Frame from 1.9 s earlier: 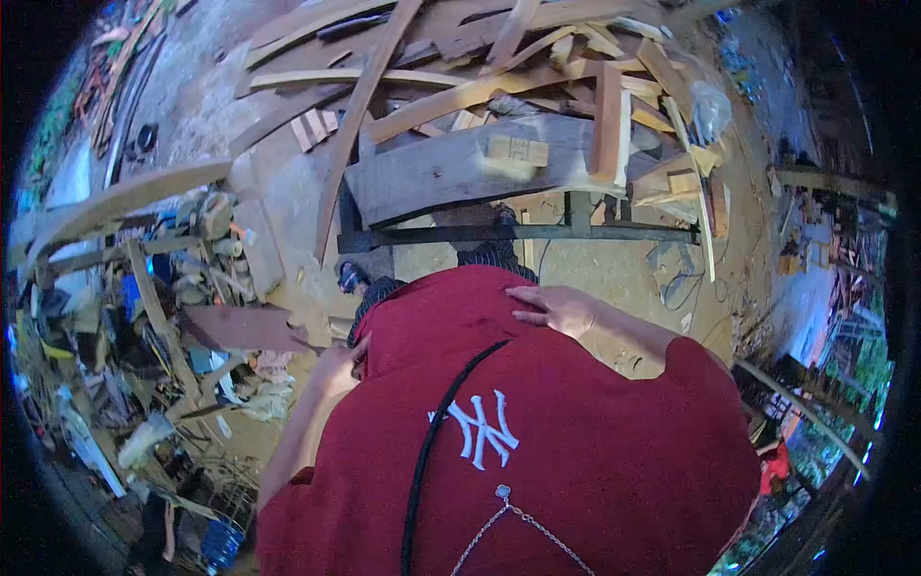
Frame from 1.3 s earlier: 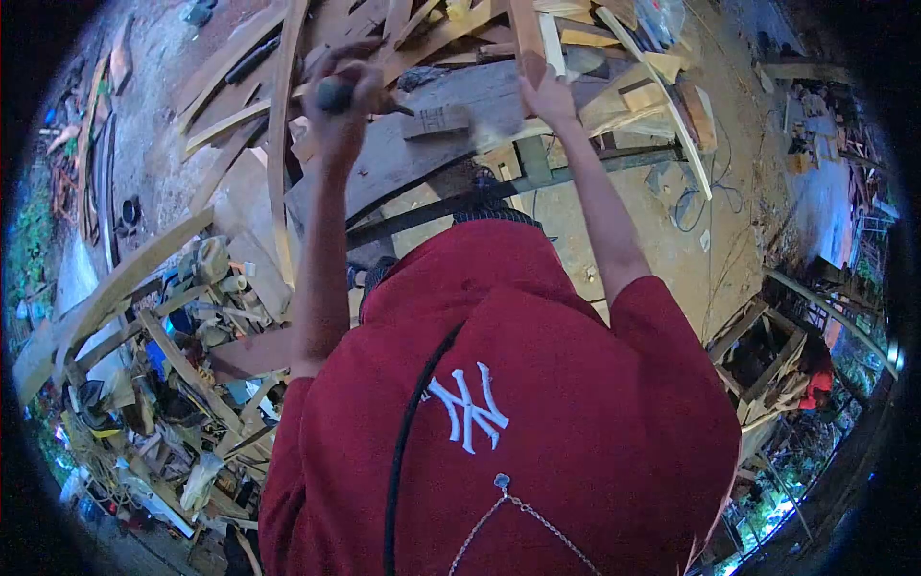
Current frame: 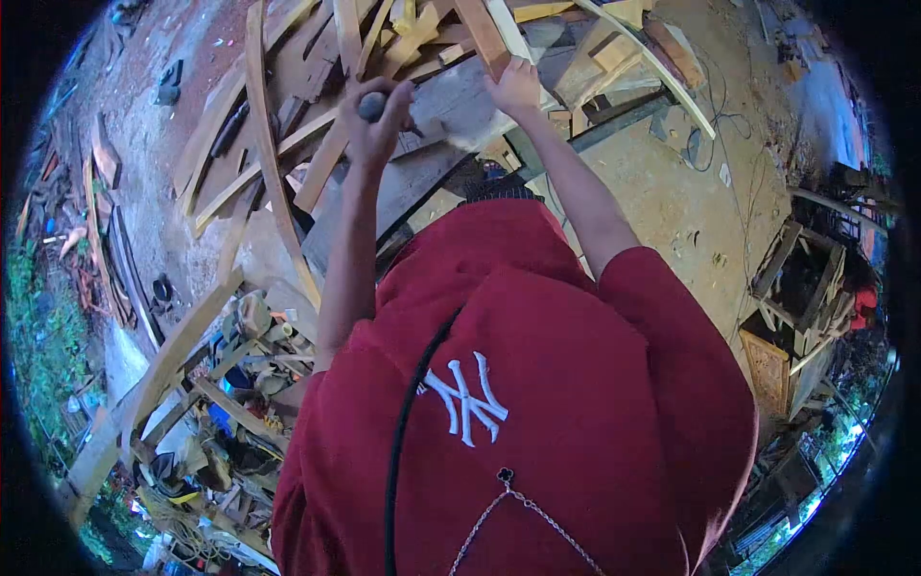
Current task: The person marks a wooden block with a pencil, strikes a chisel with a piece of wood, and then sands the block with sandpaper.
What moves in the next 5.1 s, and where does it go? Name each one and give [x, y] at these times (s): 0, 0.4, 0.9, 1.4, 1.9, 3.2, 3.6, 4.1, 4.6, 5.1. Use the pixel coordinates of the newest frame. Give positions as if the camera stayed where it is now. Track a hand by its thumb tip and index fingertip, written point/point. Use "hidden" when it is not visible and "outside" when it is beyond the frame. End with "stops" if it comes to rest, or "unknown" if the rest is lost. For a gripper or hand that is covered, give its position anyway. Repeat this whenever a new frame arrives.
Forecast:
dark-handled chisel: [374, 107] [374, 111] [397, 106] [390, 102] hidden hidden [307, 91] [298, 106] [285, 93] [283, 116]
reddish-brown wooden stick: [482, 32] [475, 31] [374, 103] [328, 133] [378, 163] [473, 52] [465, 18] [460, 17] [449, 18] [481, 53]
dark sandpaper sheet: [545, 34] [545, 34] [545, 34] [545, 34] [545, 34] [545, 34] [545, 34] [545, 34] [545, 34] [522, 38]
left hand: [409, 85]/[407, 98] [410, 99]/[404, 115] [432, 113]/[434, 92] [420, 109]/[424, 91] [431, 115]/[429, 89] [382, 205]/[383, 181] [334, 97]/[332, 85] [331, 109]/[309, 106] [293, 121]/[285, 97] [416, 148]/[385, 132]
right hand: [487, 77]/[514, 64] [504, 91]/[529, 65] [490, 200]/[529, 129] [462, 220]/[501, 155] [473, 204]/[508, 156] [483, 99]/[510, 85] [483, 70]/[503, 41] [484, 73]/[498, 35] [479, 68]/[492, 36] [541, 23]/[576, 18]

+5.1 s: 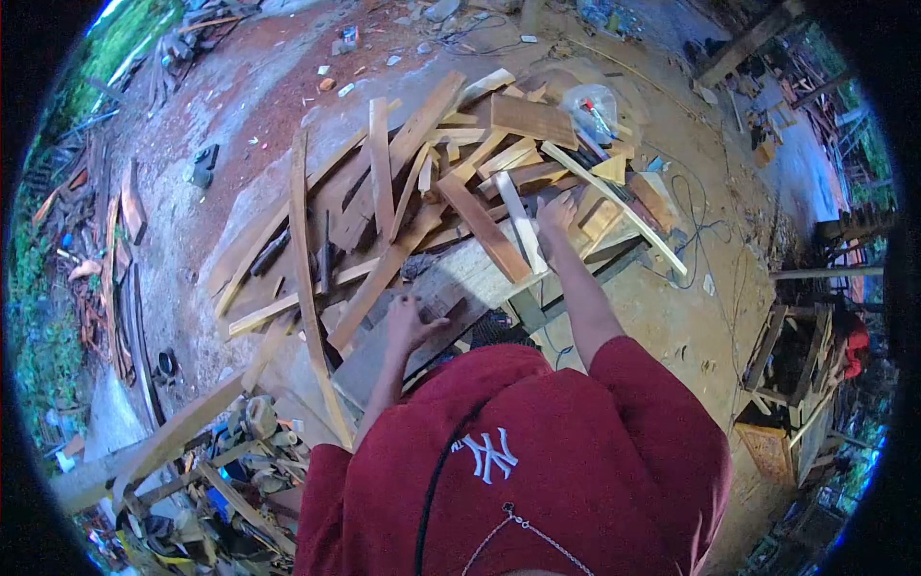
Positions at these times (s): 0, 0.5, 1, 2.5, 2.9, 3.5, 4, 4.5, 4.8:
small carved wooden block: [430, 307] [426, 308] [419, 311] [459, 350] [457, 379] [452, 357] [446, 347] [443, 316] [438, 333]
dark sandpaper sheet: [526, 222] [497, 250] [444, 300] [531, 292] [513, 327] [533, 296] [494, 320] [487, 325] [492, 308]
left hand: [440, 318]/[415, 301] [452, 329]/[434, 322] [424, 318]/[431, 292] [433, 386]/[452, 311] [444, 420]/[442, 324] [419, 401]/[434, 316] [418, 365]/[435, 291] [417, 345]/[438, 283] [400, 345]/[437, 287]
right hand: [541, 199]/[569, 191] [546, 202]/[545, 214] [461, 338]/[426, 314] [532, 397]/[507, 367] [505, 432]/[491, 400] [505, 397]/[515, 341] [490, 415]/[476, 385] [484, 407]/[466, 384] [484, 402]/[467, 366]

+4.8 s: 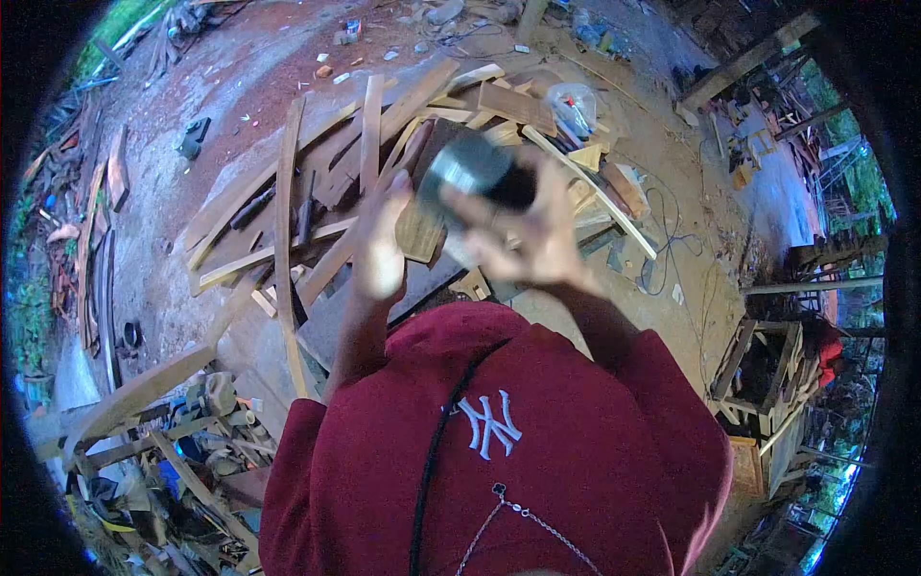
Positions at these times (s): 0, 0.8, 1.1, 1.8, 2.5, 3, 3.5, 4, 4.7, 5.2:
small carved wooden block: [423, 202] [433, 212] [443, 196] [432, 215] [430, 190] [401, 211] [340, 193] [333, 175] [323, 186] [349, 193]
dark sandpaper sheet: [476, 176] [509, 154] [609, 153] [502, 156] [448, 262] [461, 184] [400, 220] [374, 199] [365, 188] [385, 156]
left hand: [396, 165]/[432, 141] [399, 185]/[466, 188] [396, 176]/[466, 168] [395, 200]/[450, 201] [383, 203]/[398, 158] [377, 204]/[402, 167] [305, 196]/[354, 155] [287, 189]/[338, 151] [267, 178]/[315, 140] [299, 184]/[346, 153]
right hand: [467, 241]/[453, 198] [482, 236]/[502, 148] [667, 165]/[604, 125] [478, 233]/[477, 180] [442, 280]/[473, 205] [439, 261]/[437, 204] [392, 293]/[376, 234] [387, 298]/[359, 226] [371, 253]/[349, 206] [385, 212]/[374, 181]

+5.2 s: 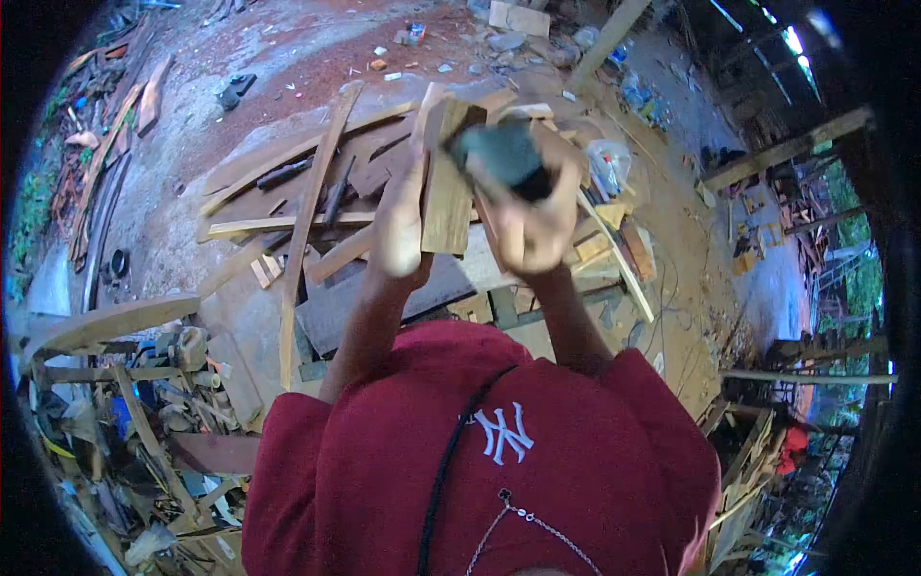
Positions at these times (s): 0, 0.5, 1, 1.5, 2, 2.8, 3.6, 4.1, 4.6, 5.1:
small carved wooden block: [449, 180] [457, 181] [468, 194] [458, 189] [476, 216] [476, 189] [465, 214] [475, 221] [483, 226] [467, 205]
dark sandpaper sheet: [501, 158] [496, 195] [525, 164] [500, 202] [556, 182] [596, 196] [579, 222] [575, 233] [577, 234] [575, 205]
left hand: [407, 154]/[454, 144] [433, 170]/[466, 166] [435, 155]/[478, 166] [442, 178]/[468, 182] [459, 182]/[491, 195] [462, 173]/[512, 167] [418, 192]/[493, 173] [440, 203]/[475, 165] [419, 190]/[479, 167] [433, 176]/[486, 176]
right hand: [486, 207]/[482, 177] [472, 225]/[487, 182] [505, 207]/[511, 167] [482, 228]/[496, 190] [542, 203]/[555, 169] [630, 200]/[601, 181] [612, 235]/[579, 218] [604, 246]/[574, 232] [604, 250]/[576, 235] [571, 231]/[568, 206]

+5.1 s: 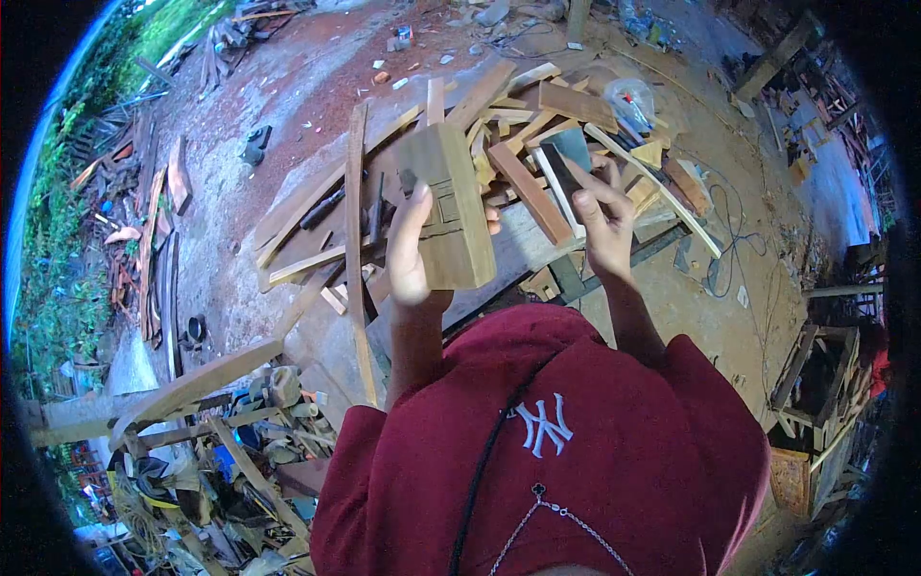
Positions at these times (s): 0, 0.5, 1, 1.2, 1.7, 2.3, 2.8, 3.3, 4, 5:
small carved wooden block: [446, 206] [428, 201] [459, 205] [453, 176] [465, 218] [428, 201] [433, 214] [453, 215] [476, 210] [409, 173]
dark sandpaper sheet: [568, 166] [548, 154] [505, 142] [455, 221] [469, 153] [530, 112] [542, 130] [517, 174] [510, 167] [475, 228]
left hand: [402, 192]/[457, 171] [375, 188]/[441, 172] [417, 181]/[463, 180] [425, 197]/[455, 186] [441, 181]/[469, 175] [390, 176]/[454, 163] [456, 257]/[423, 165] [471, 235]/[455, 168] [495, 224]/[433, 156] [351, 174]/[402, 150]
right hand: [572, 195]/[564, 168] [539, 200]/[539, 163] [505, 200]/[492, 160] [457, 269]/[447, 207] [473, 209]/[473, 154] [540, 137]/[532, 128] [558, 166]/[542, 139] [549, 203]/[513, 173] [501, 192]/[510, 148] [500, 241]/[465, 197]

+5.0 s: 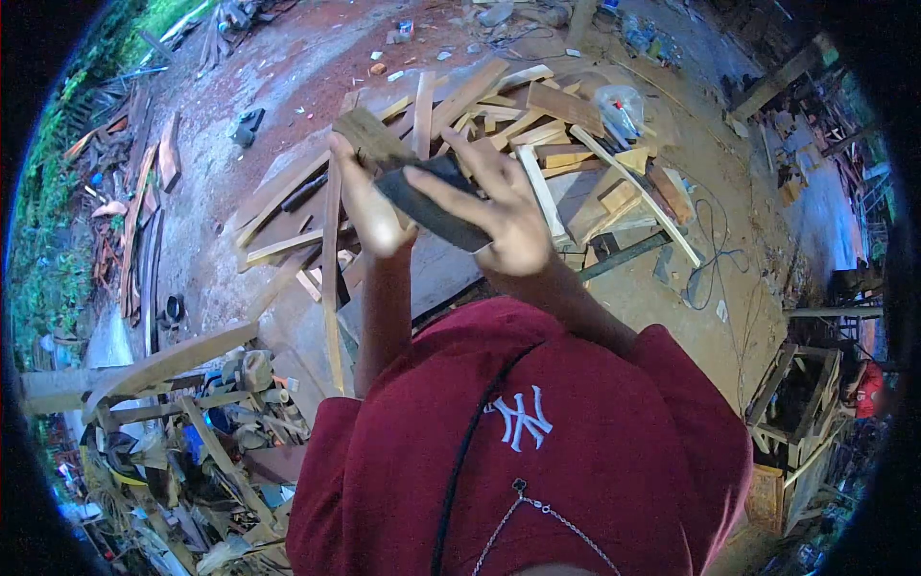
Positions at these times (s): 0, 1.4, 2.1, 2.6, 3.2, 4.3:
small carved wooden block: [378, 148] [373, 143] [383, 139] [385, 139] [395, 137] [409, 127]
dark sandpaper sheet: [435, 202] [526, 143] [432, 150] [433, 119] [509, 149] [508, 129]
left hand: [323, 146]/[374, 126] [323, 129]/[363, 112] [353, 128]/[389, 110] [334, 129]/[374, 108] [370, 120]/[393, 110] [419, 118]/[408, 101]
right hand: [460, 218]/[426, 169] [540, 145]/[529, 138] [450, 185]/[428, 140] [449, 161]/[434, 112] [506, 160]/[499, 153] [545, 117]/[500, 111]

